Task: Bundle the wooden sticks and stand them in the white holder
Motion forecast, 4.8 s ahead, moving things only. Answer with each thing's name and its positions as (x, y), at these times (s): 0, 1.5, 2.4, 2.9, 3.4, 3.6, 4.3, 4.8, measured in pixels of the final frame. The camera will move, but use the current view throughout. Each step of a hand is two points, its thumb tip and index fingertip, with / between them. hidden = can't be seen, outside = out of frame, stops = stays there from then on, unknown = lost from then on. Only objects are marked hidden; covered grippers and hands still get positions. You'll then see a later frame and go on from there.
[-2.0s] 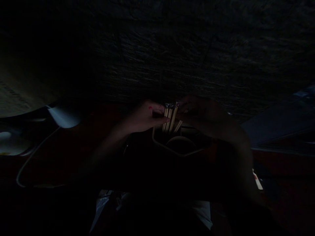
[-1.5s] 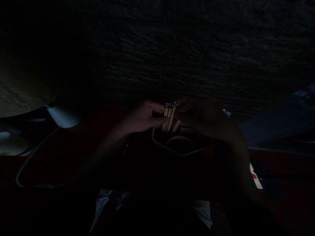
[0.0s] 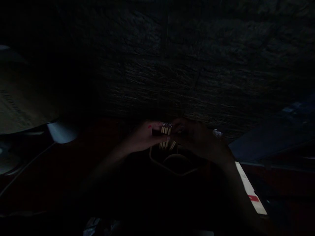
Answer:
left hand: (170, 137)/(174, 130) (168, 135)/(175, 131) (169, 135)/(174, 129) (169, 135)/(174, 131) (169, 135)/(173, 133) (169, 135)/(174, 133) (169, 136)/(170, 138) (164, 135)/(167, 133)

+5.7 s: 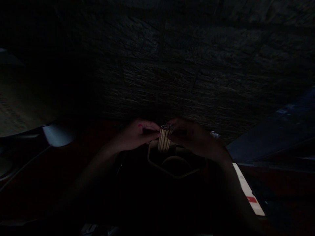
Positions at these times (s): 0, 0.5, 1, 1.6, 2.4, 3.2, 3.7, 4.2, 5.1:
left hand: (160, 135)/(163, 132) (161, 137)/(163, 132) (164, 137)/(166, 135) (163, 137)/(166, 135) (164, 137)/(166, 136) (164, 138)/(167, 137) (164, 139)/(166, 139) (164, 140)/(166, 136) (158, 121)/(155, 110)
right hand: (170, 136)/(166, 129) (169, 137)/(166, 126) (168, 135)/(165, 127) (170, 140)/(166, 129) (170, 137)/(166, 131) (170, 138)/(165, 131) (170, 139)/(165, 132) (170, 140)/(165, 128) (184, 122)/(191, 101)

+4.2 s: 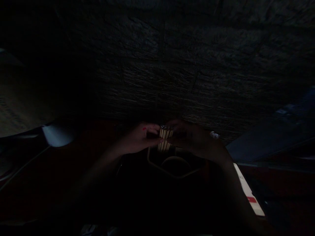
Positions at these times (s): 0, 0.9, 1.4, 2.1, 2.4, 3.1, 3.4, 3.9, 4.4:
bundle of wooden sticks: (165, 138) (164, 138) (164, 138) (163, 138) (159, 137) (161, 136) (161, 137) (158, 135) (159, 135)
single wooden stick: hidden hidden hidden (167, 138) (194, 123) (248, 140) (219, 147) (204, 148) (209, 143)
left hand: (163, 141)/(166, 136) (158, 121)/(155, 110) (149, 131)/(153, 123) (164, 139)/(165, 133) (161, 143)/(163, 136) (161, 142)/(162, 137) (162, 143)/(163, 140) (160, 143)/(161, 136) (158, 143)/(159, 138)
right hand: (170, 140)/(165, 128) (184, 122)/(191, 101) (211, 151)/(205, 137) (170, 122)/(167, 124) (257, 68)/(248, 73) outside/(314, 90) (259, 107)/(253, 110) (220, 149)/(214, 143) (230, 132)/(225, 131)

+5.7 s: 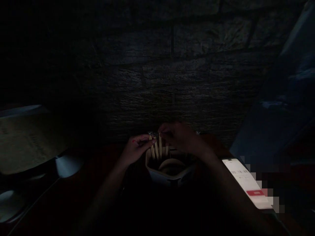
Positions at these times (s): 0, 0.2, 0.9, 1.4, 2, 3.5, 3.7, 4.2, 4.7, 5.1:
left hand: (156, 141)/(157, 138) (157, 141)/(160, 139) (158, 146)/(159, 142) (158, 144)/(160, 141) (153, 148)/(156, 146) (154, 145)/(153, 143) (155, 145)/(155, 144) (155, 146)/(155, 144) (154, 145)/(155, 143) (156, 147)/(158, 145)
right hand: (163, 135)/(159, 137) (162, 135)/(157, 137) (159, 141)/(155, 142) (159, 140)/(155, 142) (156, 142)/(152, 141) (157, 142)/(157, 144) (159, 142)/(158, 143) (158, 142)/(157, 144) stops

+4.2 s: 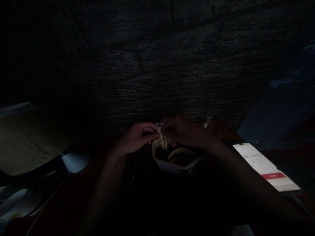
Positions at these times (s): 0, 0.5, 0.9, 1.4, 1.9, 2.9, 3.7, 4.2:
right hand: (164, 131)/(163, 134) (163, 131)/(162, 132) (163, 130)/(161, 132) (163, 131)/(159, 131) (168, 126)/(162, 120) (170, 121)/(164, 118) (164, 128)/(160, 128) (164, 130)/(160, 127)

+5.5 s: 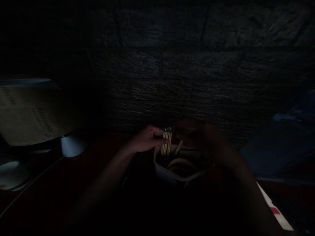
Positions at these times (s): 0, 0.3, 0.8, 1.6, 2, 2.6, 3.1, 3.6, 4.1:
right hand: (180, 135)/(177, 128) (183, 138)/(179, 134) (175, 135)/(172, 134) (179, 132)/(173, 118) (179, 132)/(173, 127) (176, 136)/(169, 125) (171, 140)/(167, 138) (171, 139)/(167, 126) (173, 141)/(168, 127)

